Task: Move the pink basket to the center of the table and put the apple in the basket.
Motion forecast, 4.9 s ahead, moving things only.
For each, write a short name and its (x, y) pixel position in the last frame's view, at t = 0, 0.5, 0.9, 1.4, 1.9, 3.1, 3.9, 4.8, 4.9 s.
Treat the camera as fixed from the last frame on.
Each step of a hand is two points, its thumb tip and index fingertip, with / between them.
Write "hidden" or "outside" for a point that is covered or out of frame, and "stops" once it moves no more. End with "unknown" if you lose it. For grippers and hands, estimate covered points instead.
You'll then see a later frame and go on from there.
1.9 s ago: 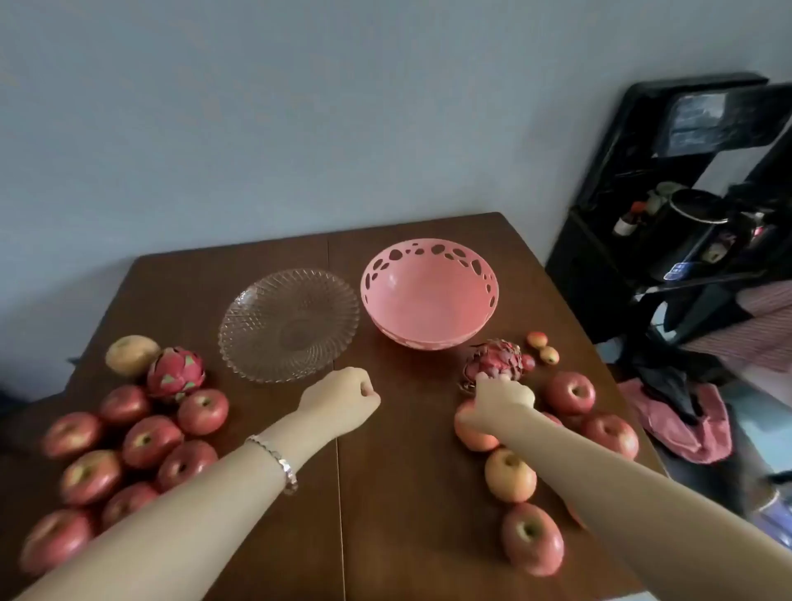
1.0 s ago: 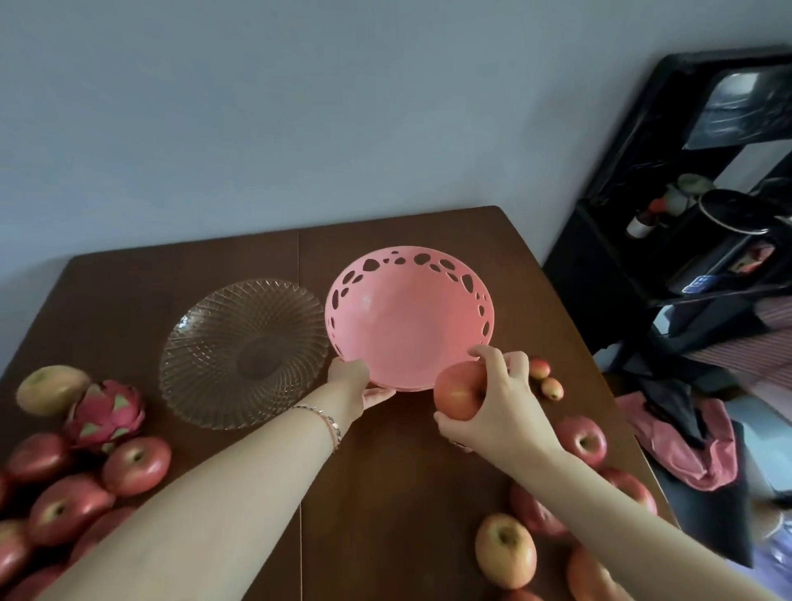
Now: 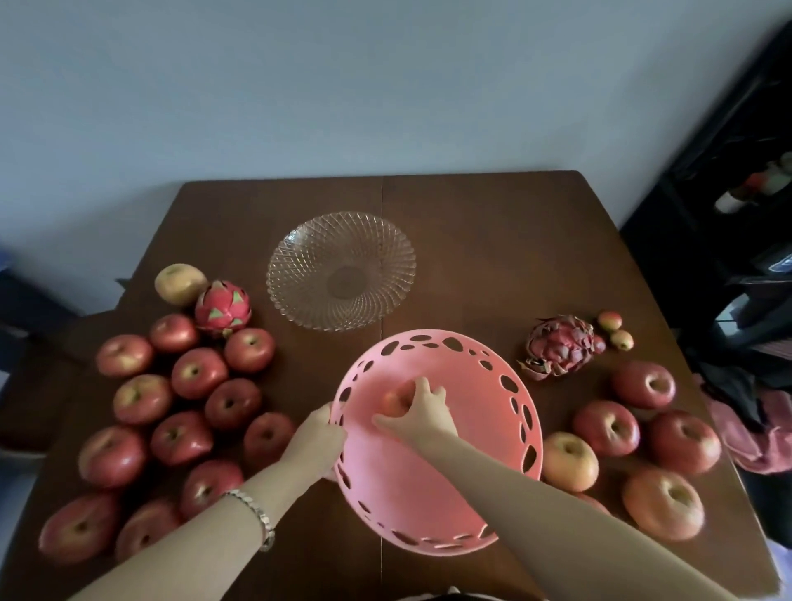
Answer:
yellow apple: (568, 461) (568, 461) (558, 461) (466, 404) (461, 398) (464, 403) (464, 403) (453, 394) (451, 393)
red apple: (606, 427) (606, 427) (606, 427) (606, 427) (606, 427) (441, 465) (416, 461) stops
red-green apple: (592, 504) (592, 504) (592, 504) (592, 504) (592, 504) (577, 525) (455, 457) stops
left hand: (331, 436)/(357, 411) (430, 432)/(433, 372) (424, 420)/(430, 371) (421, 424)/(428, 373) (447, 423)/(464, 382) (465, 465)/(437, 433) (420, 448)/(402, 430) (402, 449)/(393, 384) (403, 447)/(392, 384)
right hand: (372, 416)/(405, 391) (515, 386)/(503, 351) (555, 486)/(546, 425) (465, 436)/(456, 366) (469, 402)/(461, 344) (562, 559)/(557, 476) (455, 490)/(463, 430) (438, 411)/(460, 370) (441, 417)/(447, 371)

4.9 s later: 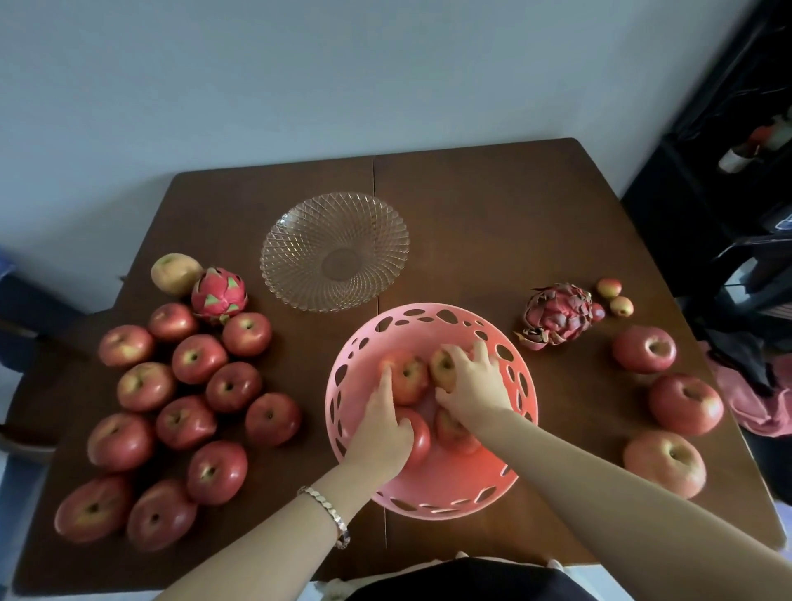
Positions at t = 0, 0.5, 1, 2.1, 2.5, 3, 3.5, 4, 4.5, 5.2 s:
pale pink-yellow apple: (663, 465) (663, 465) (656, 459) (375, 398) (369, 406) (363, 398) stops
large red apple: (684, 404) (684, 404) (684, 404) (684, 404) (684, 404) (708, 369) (689, 383) (693, 364) (457, 442) (446, 459)
pinkish-red apple: (643, 348) (643, 348) (643, 348) (643, 348) (643, 348) (643, 348) (648, 353) (613, 343) (392, 379) (402, 464)
left hand: (401, 421)/(388, 359) (467, 416)/(441, 359) (481, 448)/(485, 399) (400, 394)/(371, 377) (367, 379)/(364, 365) (543, 368)/(531, 363) (632, 363)/(670, 323) (647, 371)/(635, 307) (421, 414)/(400, 348) (402, 494)/(424, 418)
right hand: (439, 390)/(444, 345) (520, 373)/(506, 345) (652, 483)/(612, 432) (435, 446)/(426, 407) (469, 428)/(461, 412) (653, 392)/(680, 350) (666, 388)/(693, 358) (667, 373)/(691, 324) (443, 476)/(438, 394) (421, 483)/(423, 442)

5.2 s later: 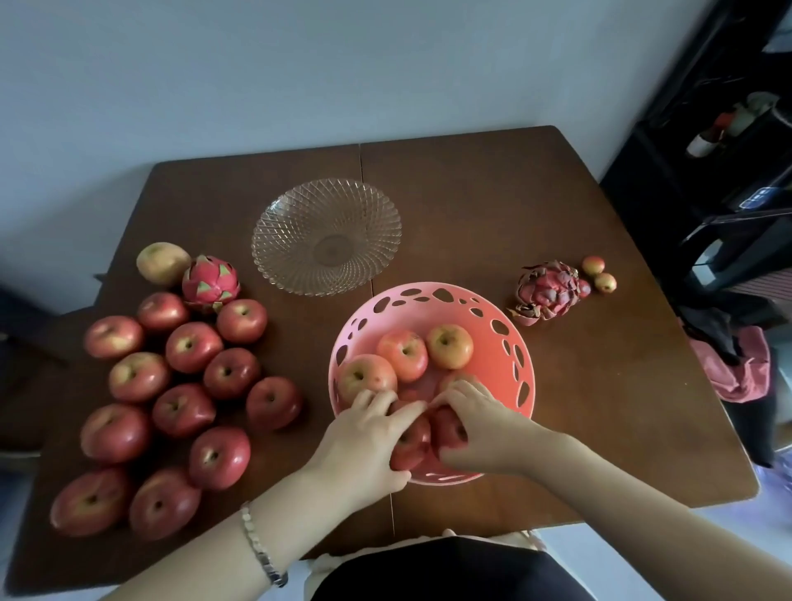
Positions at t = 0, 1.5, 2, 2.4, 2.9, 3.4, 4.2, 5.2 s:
dark red apple: (273, 403) (273, 403) (273, 403) (270, 405) (364, 327) (493, 373) (496, 375) (495, 401)
red apple: (219, 457) (219, 457) (219, 457) (221, 454) (265, 356) (418, 331) (497, 324) (467, 325)
left hand: (411, 463)/(428, 390) (424, 464)/(429, 397) (340, 399)/(326, 363) (249, 466)/(226, 416) (311, 378)/(285, 317) (445, 363)/(427, 291) (469, 352)/(499, 299) (284, 361)/(254, 324)
right hand: (429, 451)/(426, 415) (439, 473)/(425, 406) (375, 395)/(368, 361) (263, 432)/(278, 369) (334, 368)/(346, 295) (460, 381)/(489, 362) (468, 380)/(500, 305) (449, 343)/(461, 306)

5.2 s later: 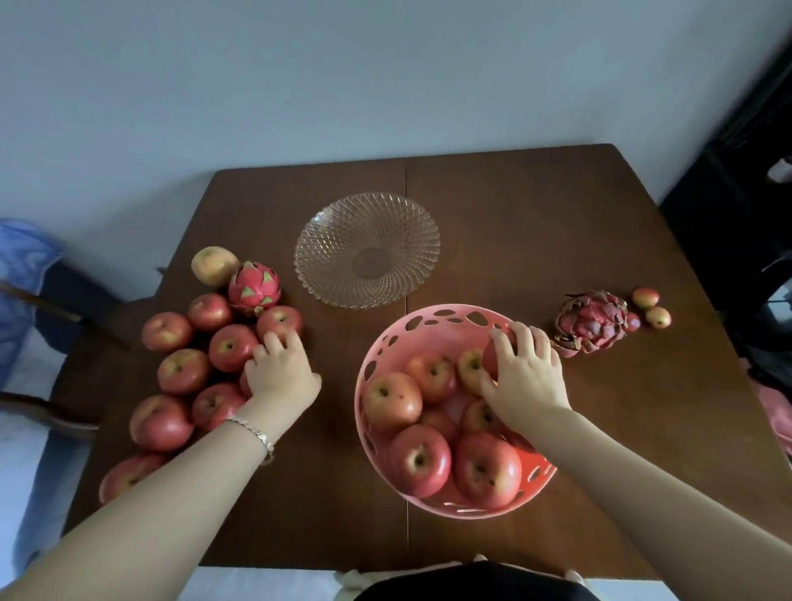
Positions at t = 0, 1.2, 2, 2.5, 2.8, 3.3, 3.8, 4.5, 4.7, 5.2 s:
pale pink-yellow apple: (391, 400) (391, 400) (391, 400) (391, 400) (391, 400) (391, 400) (396, 395) (398, 385) (399, 386) (405, 389)
red apple: (499, 356) hidden (525, 355) stops
dark red apple: (257, 378) (473, 330) (455, 330) (456, 330) (454, 329) hidden hidden hidden (463, 324) (463, 324)
red apple: (280, 323) (280, 323) (279, 322) (339, 289) (417, 335) (410, 346) (406, 341) (408, 340) (420, 333) (420, 333)
withered dark dragon fruit: (593, 322) (593, 322) (593, 322) (593, 322) (593, 322) (593, 322) (593, 322) (593, 322) (593, 322) (572, 322)
left hand: (315, 371)/(290, 332) (457, 351)/(480, 299) (310, 349)/(288, 309) (355, 311)/(341, 262) (420, 363)/(429, 307) (419, 374)/(401, 312) (413, 407)/(386, 373) (430, 382)/(382, 328) (448, 368)/(443, 314) (454, 360)/(453, 314)
right hand: (479, 370)/(495, 332) (474, 364)/(495, 311) (440, 359)/(463, 324) (442, 359)/(463, 323) (442, 357)/(460, 313) (411, 368)/(401, 302) (392, 358)/(408, 314) (401, 356)/(409, 313) (493, 302)/(476, 272) (577, 347)/(553, 296)

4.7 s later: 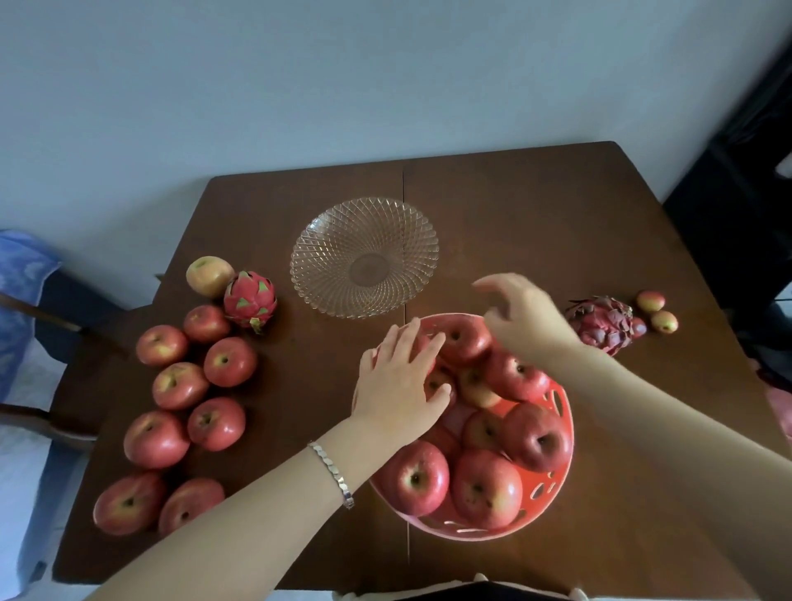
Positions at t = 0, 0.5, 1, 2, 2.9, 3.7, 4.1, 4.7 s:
pale pink-yellow apple: (410, 372) (439, 302) (468, 233) stops
withered dark dragon fruit: (601, 323) (577, 327) (469, 372) hidden (464, 407) stops
small dark red fruit: (637, 327) (637, 327) (637, 327) (637, 327) (602, 296) (482, 361) (484, 363) (439, 359)
small red-orange fruit: (650, 301) (650, 301) (650, 301) (650, 301) (654, 320) (550, 380) (534, 374) hidden
small yellow-red fruit: (665, 322) (665, 322) (665, 322) (665, 322) (673, 343) (603, 248) (572, 205) (572, 205)
left hand: (448, 382)/(442, 325) (454, 372)/(453, 324) (411, 368)/(424, 325) (633, 322)/(638, 308) (608, 317)/(616, 284) (488, 364)/(484, 328) (447, 350)/(452, 319) (407, 368)/(420, 343)
right hand: (494, 313)/(475, 281) (581, 354)/(556, 301) (449, 418)/(455, 336) (676, 296)/(671, 276) (639, 298)/(634, 317) (539, 379)/(547, 370) (510, 369)/(521, 346) (435, 353)/(425, 342)

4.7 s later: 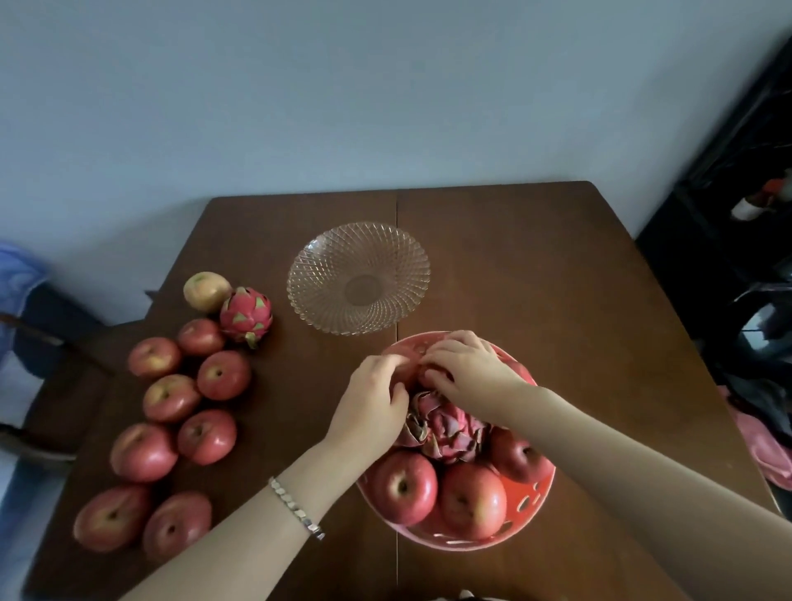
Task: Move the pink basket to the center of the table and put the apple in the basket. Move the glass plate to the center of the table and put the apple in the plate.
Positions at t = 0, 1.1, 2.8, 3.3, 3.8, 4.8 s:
pink plastic basket: (453, 441) (459, 421) (510, 265) stops
clear glass plate: (359, 278) (359, 278) hidden hidden (392, 426) (382, 422)
small dark red fruit: (429, 374) (523, 216) stops
red apple: (223, 374) (223, 374) (223, 374) (223, 374) (223, 374) (240, 367)
left hand: (399, 381)/(411, 358) (352, 361)/(356, 373) unknown
right hand: (426, 367)/(416, 357) (531, 343)/(522, 371) (491, 305)/(482, 301) (466, 378)/(456, 377) (416, 401)/(404, 401) (206, 389)/(229, 340)

